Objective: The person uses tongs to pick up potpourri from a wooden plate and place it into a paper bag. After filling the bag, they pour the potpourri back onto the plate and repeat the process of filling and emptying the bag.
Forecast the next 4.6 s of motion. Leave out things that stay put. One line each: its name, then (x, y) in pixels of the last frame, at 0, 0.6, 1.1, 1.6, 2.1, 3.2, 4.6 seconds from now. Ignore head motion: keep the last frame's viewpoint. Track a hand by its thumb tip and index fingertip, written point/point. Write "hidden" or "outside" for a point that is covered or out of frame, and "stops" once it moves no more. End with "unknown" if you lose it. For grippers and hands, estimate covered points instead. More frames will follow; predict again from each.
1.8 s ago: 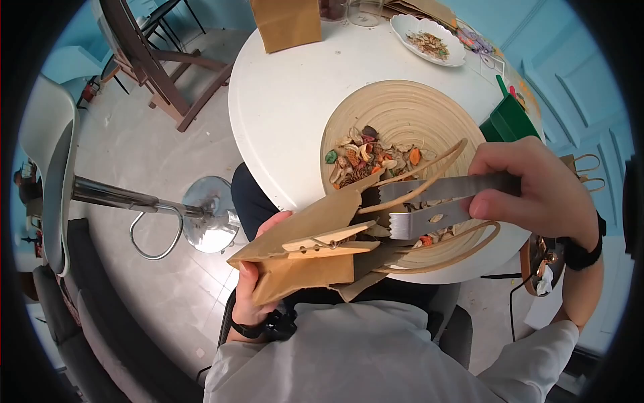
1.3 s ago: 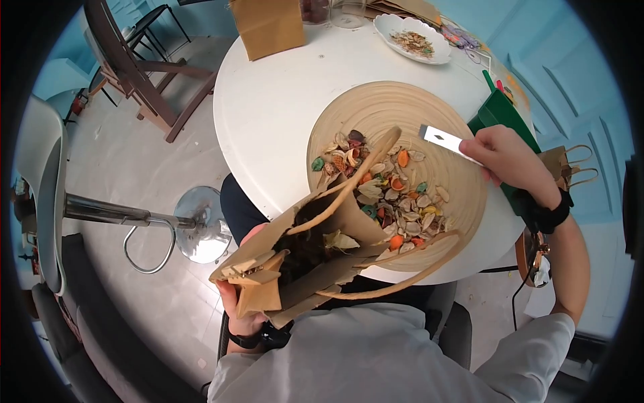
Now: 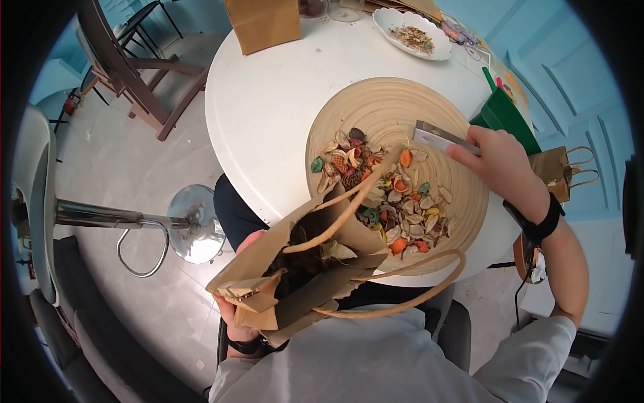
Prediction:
metal tongs: (446, 140) (442, 151) (453, 125) (458, 27) (410, 54) (390, 166) (440, 125)
brown paper bag with clothespin: (296, 262) (295, 261) (295, 260) (296, 257) (285, 256) (254, 240) (271, 242)
pile of potpourri: (388, 192) (388, 192) (388, 192) (388, 192) (388, 192) (393, 201) (402, 193)
right hand: (450, 151)/(479, 156) (447, 165)/(471, 161) (461, 138)/(482, 141) (454, 39)/(473, 48) (423, 67)/(442, 71) (400, 183)/(418, 162) (446, 119)/(472, 133)

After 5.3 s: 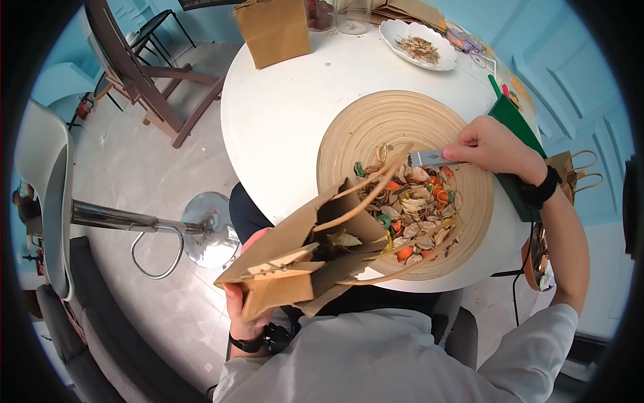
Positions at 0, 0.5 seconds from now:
metal tongs: (440, 157) (406, 203)
pile of potpourri: (410, 203) (409, 216)
left hand: (221, 287)/(255, 241) (236, 288)/(268, 229)
right hand: (446, 154)/(477, 165) (424, 201)/(464, 195)

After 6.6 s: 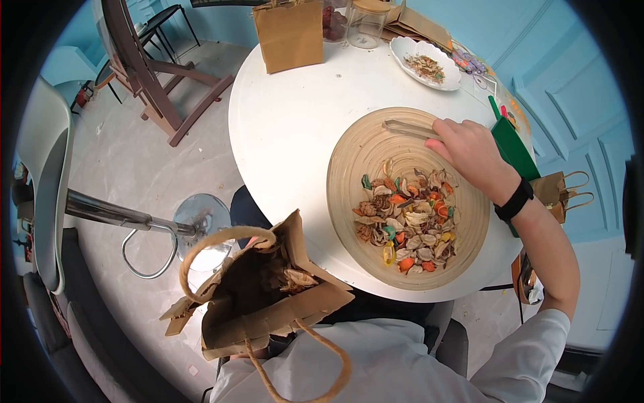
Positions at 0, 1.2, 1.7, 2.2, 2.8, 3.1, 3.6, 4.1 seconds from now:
metal tongs: (421, 131) (432, 148) (426, 149) (459, 86) (485, 79) (501, 202) (500, 204) (460, 196)
brown paper bag with clothespin: hidden hidden hidden (274, 290) (291, 283) (246, 274) (298, 293) (311, 283)
right hand: (429, 145)/(443, 135) (437, 144)/(457, 165) (430, 146)/(446, 165) (461, 85)/(469, 104) (498, 81)/(488, 102) (521, 216)/(504, 226) (512, 203)/(514, 216) (468, 188)/(493, 209)

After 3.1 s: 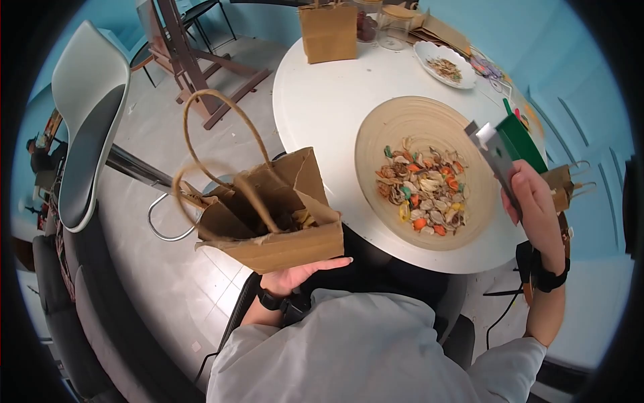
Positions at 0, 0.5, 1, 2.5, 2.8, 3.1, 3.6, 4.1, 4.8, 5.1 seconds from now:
metal tongs: (498, 161) (504, 180) (468, 169) (448, 165) (484, 143) (451, 152) (445, 160) (457, 173) (476, 147) (469, 161)
brown paper bag with clothespin: (277, 217) (320, 248) (335, 229) (338, 216) (343, 216) (343, 215) (343, 213) (347, 206) (347, 212) (347, 215)
left hand: (264, 226)/(312, 203) (266, 239)/(302, 216) (274, 235)/(299, 203) (269, 210)/(309, 197) (262, 215)/(303, 195) (262, 213)/(301, 193) (265, 213)/(307, 191) (279, 203)/(310, 188) unknown
right hand: (515, 171)/(503, 185) (514, 177)/(518, 193) (475, 161)/(498, 184) (465, 166)/(493, 157) (487, 133)/(519, 148) (457, 144)/(489, 157) (451, 156)/(484, 162) (467, 160)/(502, 167) (485, 142)/(522, 151) (474, 153)/(507, 164)

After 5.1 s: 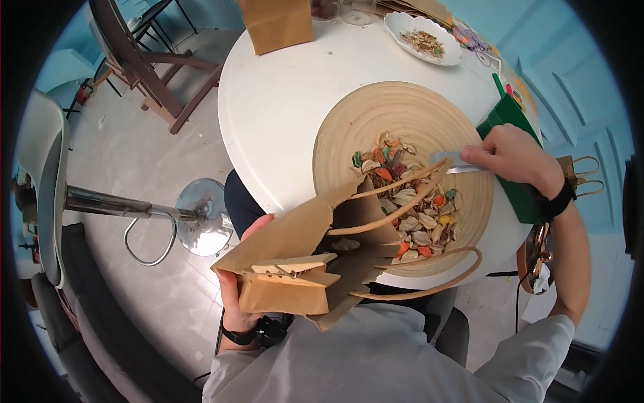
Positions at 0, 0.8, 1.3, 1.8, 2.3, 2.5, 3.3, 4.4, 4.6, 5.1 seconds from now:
metal tongs: (459, 161) (431, 168) (394, 197) (488, 169) (442, 203) (432, 199) (406, 202) (506, 242) (504, 210) (454, 174)
brown paper bag with clothespin: (307, 254) (304, 249) (309, 251) (306, 249) (304, 250) (303, 253) (310, 248) (258, 291) (262, 292) (275, 272)
left hand: (211, 269)/(265, 223) (211, 271)/(262, 222) (213, 271)/(258, 232) (216, 266)/(258, 222) (206, 270)/(245, 232) (206, 271)/(250, 235) (218, 267)/(268, 217) (253, 240)/(295, 230) (235, 246)/(285, 234) (225, 272)/(263, 251)
right hand: (466, 153)/(506, 164) (442, 167)/(486, 170) (412, 204)/(475, 195) (499, 161)/(533, 186) (453, 199)/(497, 204) (438, 198)/(484, 200) (416, 220)/(478, 203) (529, 240)/(530, 263) (522, 211)/(536, 232) (461, 169)/(495, 183)

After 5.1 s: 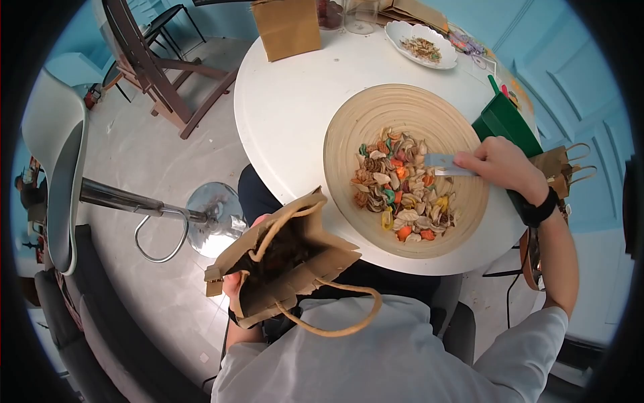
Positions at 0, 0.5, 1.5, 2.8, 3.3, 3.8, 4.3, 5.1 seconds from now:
metal tongs: (451, 164) (420, 172) (406, 184) (424, 150) (425, 161) (429, 162) (421, 167) (474, 145)
brown paper bag with clothespin: (287, 259) (293, 245) (312, 237) (311, 231) (313, 227) (311, 230) (312, 231) (282, 242)
left hand: (239, 258)/(276, 239) (227, 263)/(252, 236) (248, 254)/(279, 213) (238, 255)/(266, 224) (242, 256)/(273, 223) (238, 258)/(267, 228) (241, 258)/(269, 225) (233, 260)/(273, 217)
right hand: (457, 159)/(490, 171) (428, 169)/(467, 177) (429, 179)/(478, 170) (429, 150)/(472, 157) (439, 163)/(490, 159) (435, 161)/(477, 159) (427, 167)/(470, 165) (487, 151)/(515, 169)

